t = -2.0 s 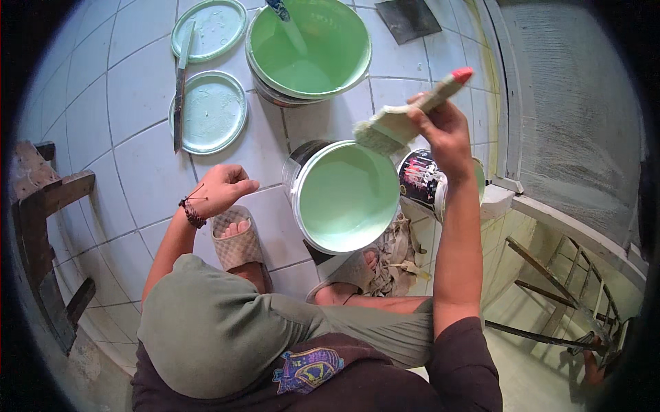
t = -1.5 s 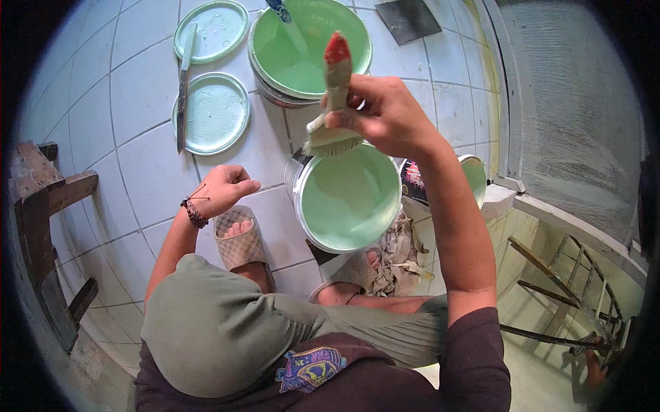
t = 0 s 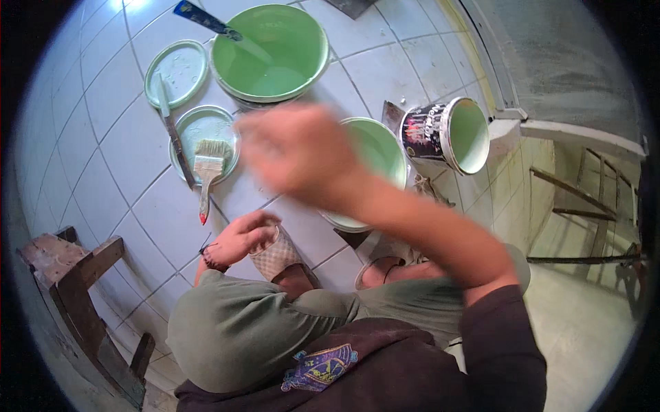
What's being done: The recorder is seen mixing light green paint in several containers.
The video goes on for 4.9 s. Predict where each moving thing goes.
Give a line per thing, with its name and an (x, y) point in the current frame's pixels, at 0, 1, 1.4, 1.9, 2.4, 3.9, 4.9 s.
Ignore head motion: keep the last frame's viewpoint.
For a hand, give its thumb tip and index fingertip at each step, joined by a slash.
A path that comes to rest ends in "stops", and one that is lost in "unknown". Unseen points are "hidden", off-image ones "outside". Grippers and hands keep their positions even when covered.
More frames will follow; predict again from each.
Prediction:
paintbrush with red-tipped handle: (208, 173) (208, 173) (208, 173) (211, 162) (213, 164) (172, 142) (162, 129)
white-rimmed bucket of pale green paint: (369, 165) (390, 112) (399, 65) (393, 62) stops
round bucket lid: (204, 145) (204, 145) (204, 145) (204, 145) (208, 142) (199, 138) (256, 171)
long paint-coated knife: (172, 130) (172, 130) (172, 130) (172, 130) (172, 130) (168, 115) (166, 105)
left hand: (275, 225)/(283, 218) (310, 109)/(353, 125) (337, 60)/(359, 74) (232, 163)/(213, 163) (214, 194)/(201, 191) (192, 166)/(175, 171) (179, 153)/(165, 157)
right hand: (263, 145)/(259, 127) (507, 173)/(503, 152) (500, 172)/(496, 146) (303, 169)/(298, 156) (243, 142)/(244, 143) (229, 138)/(233, 145) (296, 162)/(295, 159)

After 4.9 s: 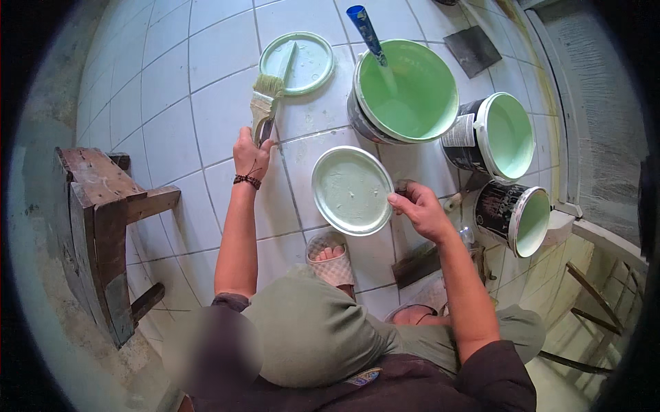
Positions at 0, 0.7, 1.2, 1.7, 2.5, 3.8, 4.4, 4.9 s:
paintbrush with red-tipped handle: (262, 108) (229, 115) (283, 25) (546, 111) (493, 161) (508, 193) (505, 190) (522, 149)
round bucket lid: (353, 191) (570, 141) (516, 137) (510, 138) stops
long paint-coated knife: (277, 89) (301, 102) stops
left hand: (271, 139)/(255, 136) (247, 134)/(231, 148) (259, 97)/(231, 125) (477, 164)/(454, 173) (443, 190)/(434, 187) (466, 224)/(451, 224) (474, 217)/(453, 220) (497, 168)/(491, 152)
right hand: (390, 196)/(387, 192) (582, 207)/(588, 186) (504, 172)/(505, 168) (530, 87)/(555, 71) (476, 283)/(490, 284) (481, 295)/(479, 299) (476, 294)/(475, 298) (469, 292)/(469, 297)

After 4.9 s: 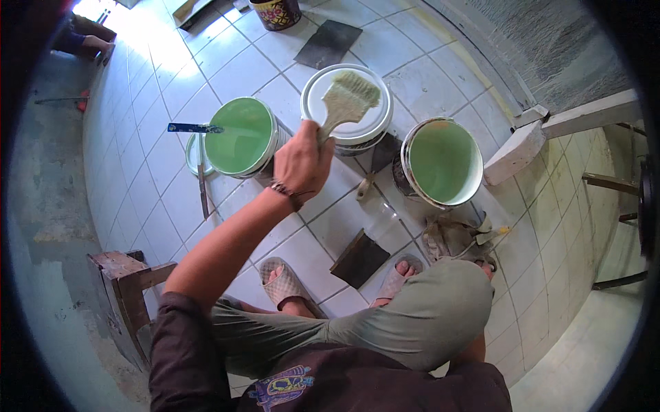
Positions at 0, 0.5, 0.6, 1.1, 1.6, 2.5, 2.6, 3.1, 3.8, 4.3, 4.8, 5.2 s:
paintbrush with red-tipped handle: (339, 108) (333, 89) (344, 90) (351, 95) stops
large bucket of green paint: (243, 138) (243, 138) (243, 138) (243, 138) (250, 136) (278, 165) stops
blue stirring stick: (208, 129) (208, 129) (208, 129) (208, 129) (208, 129) (236, 205) (227, 200) (235, 156) (233, 151) (248, 153) (252, 153) (246, 152)
clear plastic cup: (383, 219) (383, 219) (383, 219) (383, 219) (391, 220) (432, 165) (428, 164) (425, 153) (427, 157) (428, 159) (430, 163) (444, 165)
left hand: (330, 142)/(315, 134) (336, 112)/(323, 106) (334, 115)/(321, 108) (281, 200)/(271, 197) (205, 148)/(211, 150) (260, 200)/(245, 195) (254, 188)/(242, 182) (260, 142)/(251, 145) (256, 139)/(247, 141) (262, 145)/(256, 146) (259, 144)/(255, 144) (267, 136)/(259, 138)
right hand: (475, 264)/(478, 269) (470, 265)/(474, 265) (474, 263)/(478, 262) (478, 263)/(487, 259) (391, 217)/(400, 209) (441, 165)/(464, 154) (438, 165)/(460, 154) (434, 158)/(456, 149) (443, 167)/(446, 154) (434, 172)/(433, 162) (431, 172)/(435, 162) (461, 177)/(479, 170)

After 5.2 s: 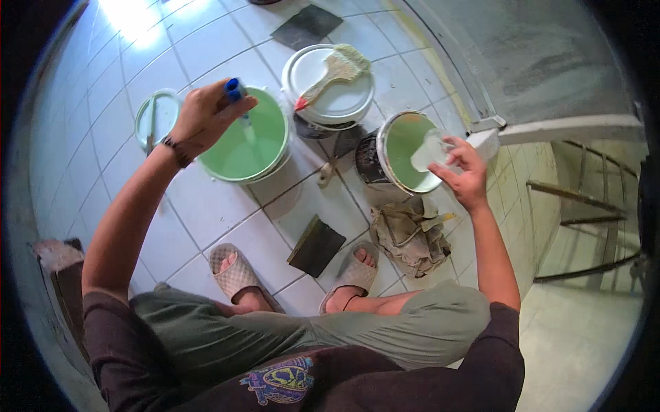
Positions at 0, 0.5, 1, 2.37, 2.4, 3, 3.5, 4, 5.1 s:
blue stirring stick: (240, 106) (242, 112) (235, 106) (232, 99) (233, 99) (236, 97) (237, 96) (239, 95) (241, 91)
clear plastic cup: (430, 151) (357, 104) (257, 76) (252, 60) (252, 59) (254, 59) (254, 53) (251, 49) (242, 49)
left hand: (249, 100)/(236, 102) (252, 110)/(239, 104) (249, 113)/(234, 101) (249, 106)/(231, 97) (250, 106)/(231, 98) (251, 106)/(235, 98) stops
right hand: (432, 167)/(449, 163) (363, 127)/(392, 113) (266, 102)/(277, 74) (273, 79)/(281, 55) (270, 81)/(280, 57) (269, 80)/(284, 55) (268, 74)/(277, 51) (268, 67)/(273, 45) (261, 53)/(252, 38)

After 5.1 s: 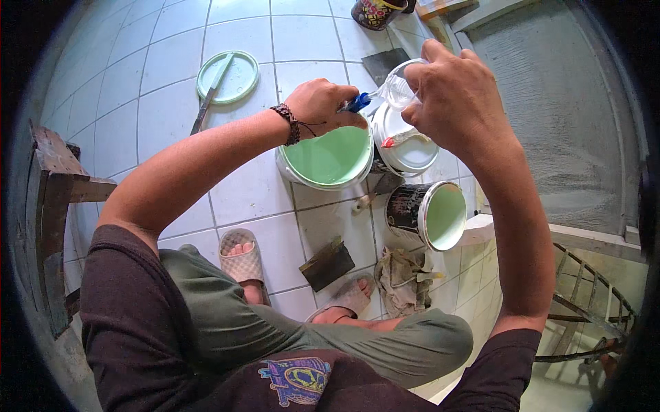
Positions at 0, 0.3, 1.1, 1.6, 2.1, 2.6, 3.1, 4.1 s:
blue stirring stick: (351, 105) (350, 103) (352, 105) (331, 104) (337, 110) (357, 119) (364, 123) (345, 131)
clear plastic cup: (402, 85) (399, 82) (388, 77) (469, 173) (391, 229) hidden hidden hidden
left hand: (365, 124)/(348, 107) (364, 125)/(346, 107) (362, 125)/(353, 104) (344, 113)/(321, 103) (350, 114)/(330, 107) (340, 123)/(336, 107) (324, 55)/(293, 62) (343, 50)/(314, 54)
right hand: (415, 100)/(416, 84) (416, 86)/(414, 81) (400, 88)/(401, 81) (460, 181)/(476, 190) (392, 234)/(405, 226) (346, 134)/(356, 118) (356, 117)/(368, 120) (332, 122)/(342, 122)

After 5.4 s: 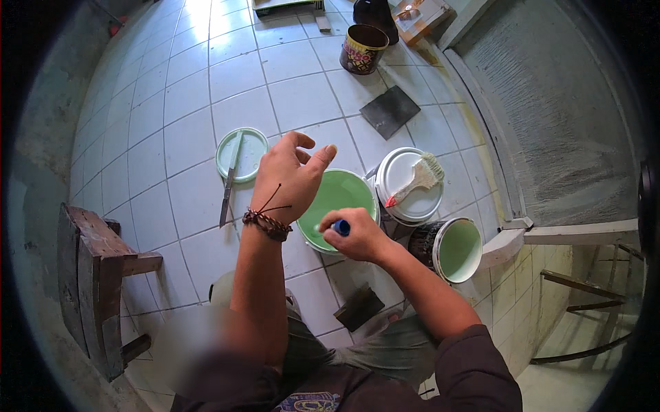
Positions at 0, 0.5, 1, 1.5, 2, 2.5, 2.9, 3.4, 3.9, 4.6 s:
blue stirring stick: (334, 227) (341, 224) (344, 221) (353, 208) (362, 220) (345, 225) (343, 215) (345, 206) (354, 199) (344, 212)
right hand: (330, 231)/(326, 227) (337, 226)/(335, 224) (345, 229)/(342, 225) (349, 217)/(345, 211) (355, 225)/(351, 219) (346, 229)/(342, 226) (345, 223)/(339, 218) (342, 213)/(340, 210) (348, 208)/(346, 204) (343, 218)/(341, 216)

